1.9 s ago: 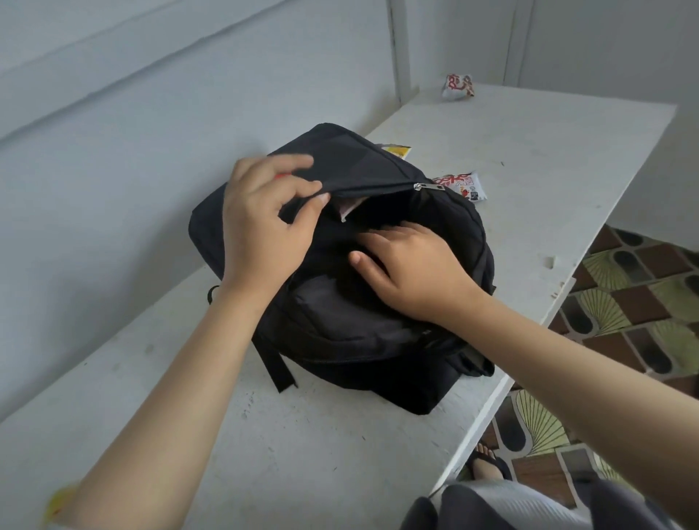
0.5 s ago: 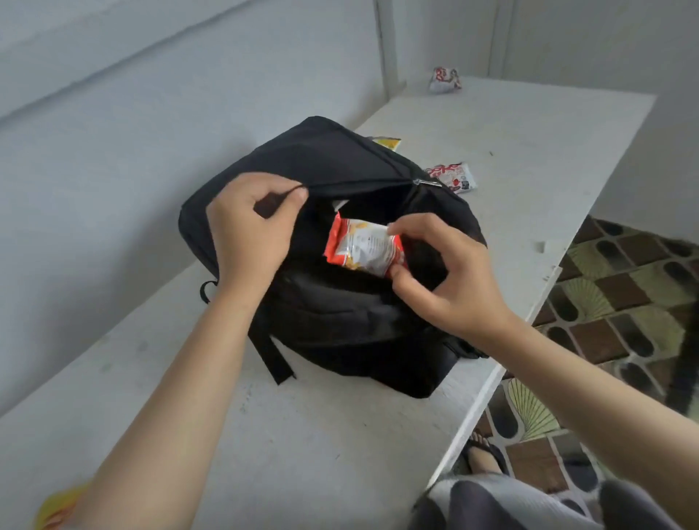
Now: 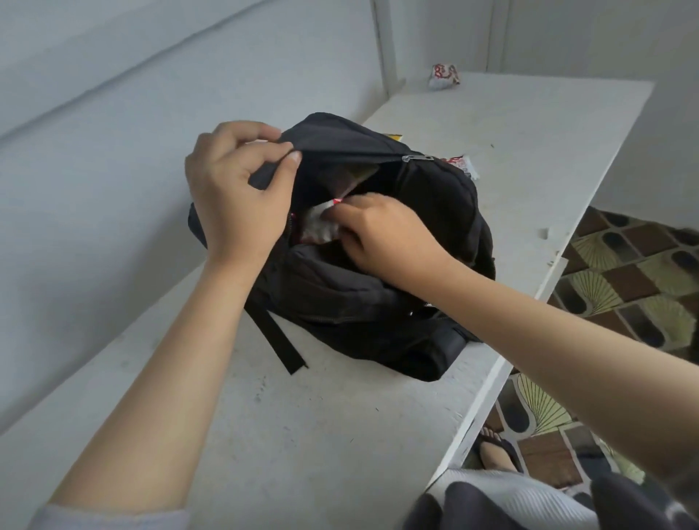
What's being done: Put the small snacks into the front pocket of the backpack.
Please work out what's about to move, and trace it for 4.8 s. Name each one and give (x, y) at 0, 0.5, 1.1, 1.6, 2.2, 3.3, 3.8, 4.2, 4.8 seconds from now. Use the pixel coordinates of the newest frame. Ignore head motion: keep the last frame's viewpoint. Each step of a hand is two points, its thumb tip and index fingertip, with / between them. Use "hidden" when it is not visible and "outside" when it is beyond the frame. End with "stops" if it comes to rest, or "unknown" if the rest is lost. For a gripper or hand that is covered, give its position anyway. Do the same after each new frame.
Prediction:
orange-red and white snack packet: (319, 223) (305, 199) (287, 194) hidden hidden hidden hidden hidden hidden
yellow Nabati wafer packet: (85, 508) (85, 508) (85, 508) (85, 508) (85, 508) (338, 209) (396, 198) (396, 234) (328, 224)
red snack packet: hidden hidden hidden hidden outside (248, 232) (293, 213) (264, 196) (264, 196)
left hand: (292, 145)/(291, 147) (287, 145)/(286, 149) (276, 149)/(276, 147) (285, 230)/(289, 204) outside (261, 245)/(235, 218) (336, 254)/(314, 209) (290, 183)/(289, 184) (299, 176)/(296, 179)
right hand: (344, 227)/(326, 217) (306, 233)/(300, 226) (285, 218)/(284, 211) (287, 247)/(308, 275) outside/(111, 493) (344, 265)/(359, 203) (400, 242)/(413, 190) (439, 266)/(416, 223) (364, 238)/(341, 231)

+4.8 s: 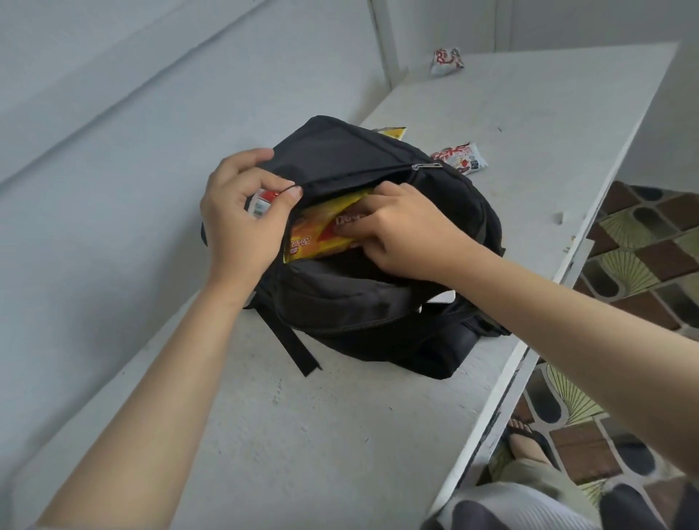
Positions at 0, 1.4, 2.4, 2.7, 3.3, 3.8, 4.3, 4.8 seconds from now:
black backpack: (355, 246) (351, 250) (364, 244) (366, 246) (368, 246) (349, 259) stops
yellow Nabati wafer packet: (330, 226) hidden hidden (366, 197) stops
red snack packet: (263, 203) (270, 237) (344, 215) (293, 226) (292, 225) hidden hidden hidden
white snack packet with red lettering: (460, 160) (460, 160) (460, 160) (460, 160) (460, 160) (460, 160) (461, 151) (477, 127)
white, yellow and pink snack packet: (392, 132) (392, 132) (392, 132) (392, 132) (392, 132) (392, 132) (394, 130) (398, 106)
left hand: (295, 183)/(292, 186) (308, 275)/(304, 264) (268, 185)/(268, 188) (270, 192)/(269, 193) (283, 201)/(284, 197) (382, 129)/(394, 119) (395, 127)/(379, 114) (403, 111)/(396, 99)
right hand: (366, 239)/(343, 233) (283, 243)/(242, 213) (368, 219)/(363, 201) (317, 235)/(301, 222) (301, 251)/(285, 234) (459, 148)/(441, 145) (459, 152)/(453, 151) (468, 127)/(469, 124)

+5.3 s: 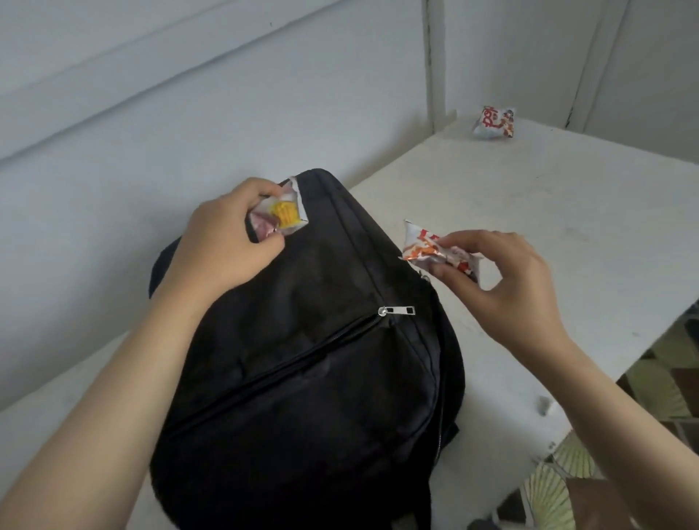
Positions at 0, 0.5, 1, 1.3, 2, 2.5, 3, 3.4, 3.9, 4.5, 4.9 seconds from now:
black backpack: (306, 344) (306, 344) (306, 342) (299, 352) (290, 365) (283, 375) (279, 380) (279, 380) (293, 377) (295, 374) (304, 364)
white snack packet with red lettering: (439, 254) (379, 306) (322, 397) (295, 379) (275, 326) (292, 327) hidden hidden hidden (287, 335) (287, 335)
white, yellow and pink snack packet: (278, 212) (238, 255) (238, 255) (238, 255) (238, 255) (238, 255) (238, 255) (235, 262) (254, 338) (218, 358) (219, 372)
left hand: (279, 233)/(286, 190) (269, 358)/(259, 337) (252, 358)/(255, 347) (218, 312)/(219, 305) (215, 307)/(215, 302) (216, 318)/(217, 312) (207, 394)/(211, 378) (222, 392)/(222, 368) (187, 300)/(189, 287) (174, 318)/(173, 303) (192, 344)/(192, 332)
right hand: (432, 263)/(439, 243) (373, 331)/(383, 303) (315, 422)/(325, 392) (295, 396)/(305, 374) (266, 388)/(295, 318) (240, 418)/(277, 341) (266, 279)/(255, 243) (233, 261)/(240, 243) (282, 365)/(289, 341) (234, 407)/(243, 364) (229, 429)/(234, 372)

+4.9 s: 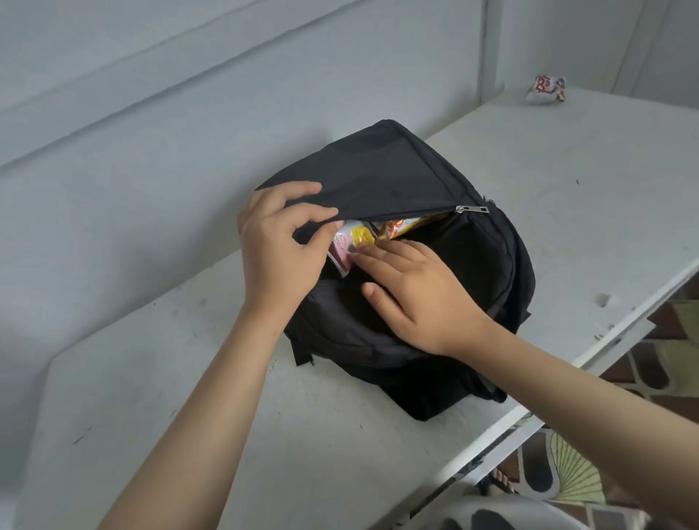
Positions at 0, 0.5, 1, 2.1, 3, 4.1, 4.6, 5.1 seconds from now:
black backpack: (395, 264) (391, 262) (373, 255) (373, 255) (373, 255) (373, 255) (396, 257) (407, 255)
white, yellow and pink snack packet: (351, 243) (356, 262) hidden hidden hidden hidden (361, 249) hidden
white snack packet with red lettering: (546, 90) (546, 90) (546, 90) (546, 90) (535, 105) (446, 202) (433, 245) (368, 255)
left hand: (335, 217)/(334, 209) (343, 247)/(345, 239) (386, 213)/(390, 214) (464, 157)/(461, 161) (472, 151)/(463, 162) (338, 271)/(345, 249) (316, 233)/(317, 223) (312, 225)/(313, 211)
right hand: (363, 280)/(352, 254) (357, 291)/(346, 271) (513, 252)/(484, 264) (550, 104)/(553, 80) (527, 116)/(534, 90) (452, 210)/(431, 195) (444, 259)/(425, 233) (383, 289)/(363, 285)

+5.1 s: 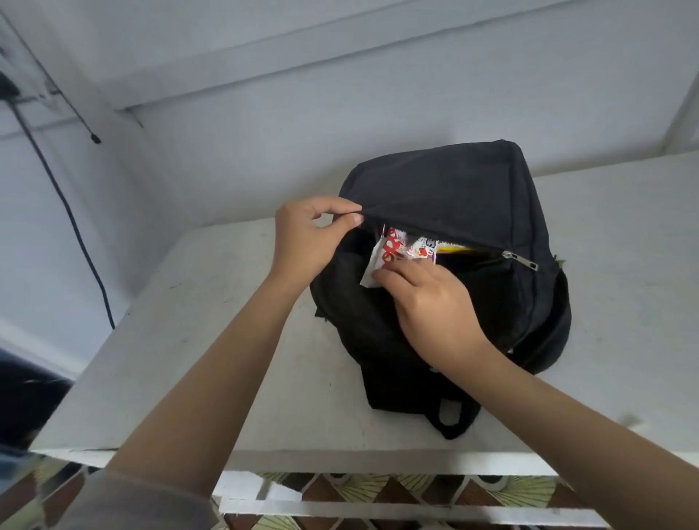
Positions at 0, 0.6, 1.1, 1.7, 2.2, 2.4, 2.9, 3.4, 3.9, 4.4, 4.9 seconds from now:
black backpack: (442, 273) (442, 273) (444, 271) (455, 265) (474, 260) (474, 261) stops
white snack packet with red lettering: (398, 255) (383, 240) (380, 251) (396, 257) (396, 257) (396, 257) (396, 257) (396, 257) (396, 257) (378, 269) hidden
left hand: (359, 209)/(363, 199) (357, 208)/(360, 198) (359, 233)/(363, 226) (478, 288)/(477, 275) (527, 274)/(514, 268) (502, 268)/(504, 269) (434, 269)/(439, 274) (381, 270)/(385, 271) (406, 283)/(409, 282) (378, 275)/(345, 243) (381, 261)/(353, 226)
right hand: (394, 288)/(381, 277) (373, 283)/(378, 259) (382, 289)/(374, 266) (519, 259)/(524, 265) (524, 262)/(524, 266) (523, 272)/(510, 241) (519, 258)/(510, 253) (524, 256)/(515, 252) (438, 263)/(410, 249) (412, 278)/(406, 273) (418, 269)/(408, 270)

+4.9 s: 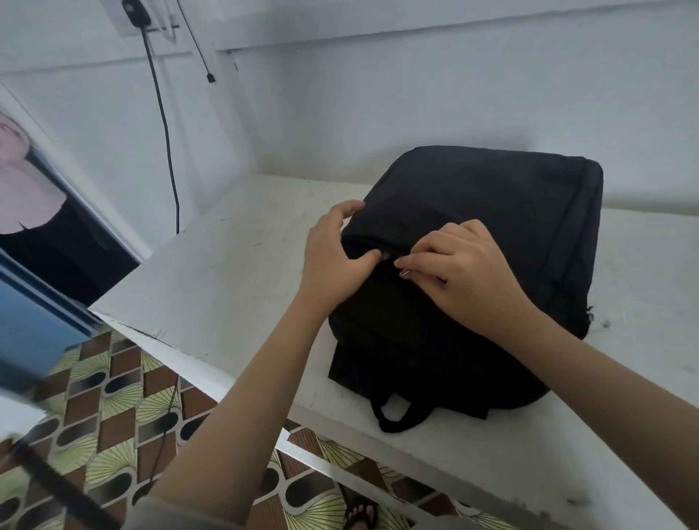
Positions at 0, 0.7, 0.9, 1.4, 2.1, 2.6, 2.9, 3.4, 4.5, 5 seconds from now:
black backpack: (467, 276) (462, 278) (458, 277) (448, 281) (454, 284) (462, 282) (456, 281) (456, 280) (443, 278) (436, 280)
left hand: (381, 248)/(365, 206) (369, 255)/(378, 247) (324, 241)/(333, 234) (455, 299)/(458, 247) (438, 331)/(445, 306) (485, 393)/(475, 392) (473, 383)/(469, 396) (406, 388)/(403, 407) (313, 261)/(304, 279) (312, 236)/(322, 213)
right hand: (405, 265)/(398, 263) (425, 259)/(428, 254) (429, 260)/(433, 260) (599, 311)/(579, 303) (496, 423)/(514, 460) (495, 428)/(519, 449) (494, 407)/(483, 363) (468, 394)/(460, 357) (444, 385)/(439, 366) (444, 394)/(440, 361)

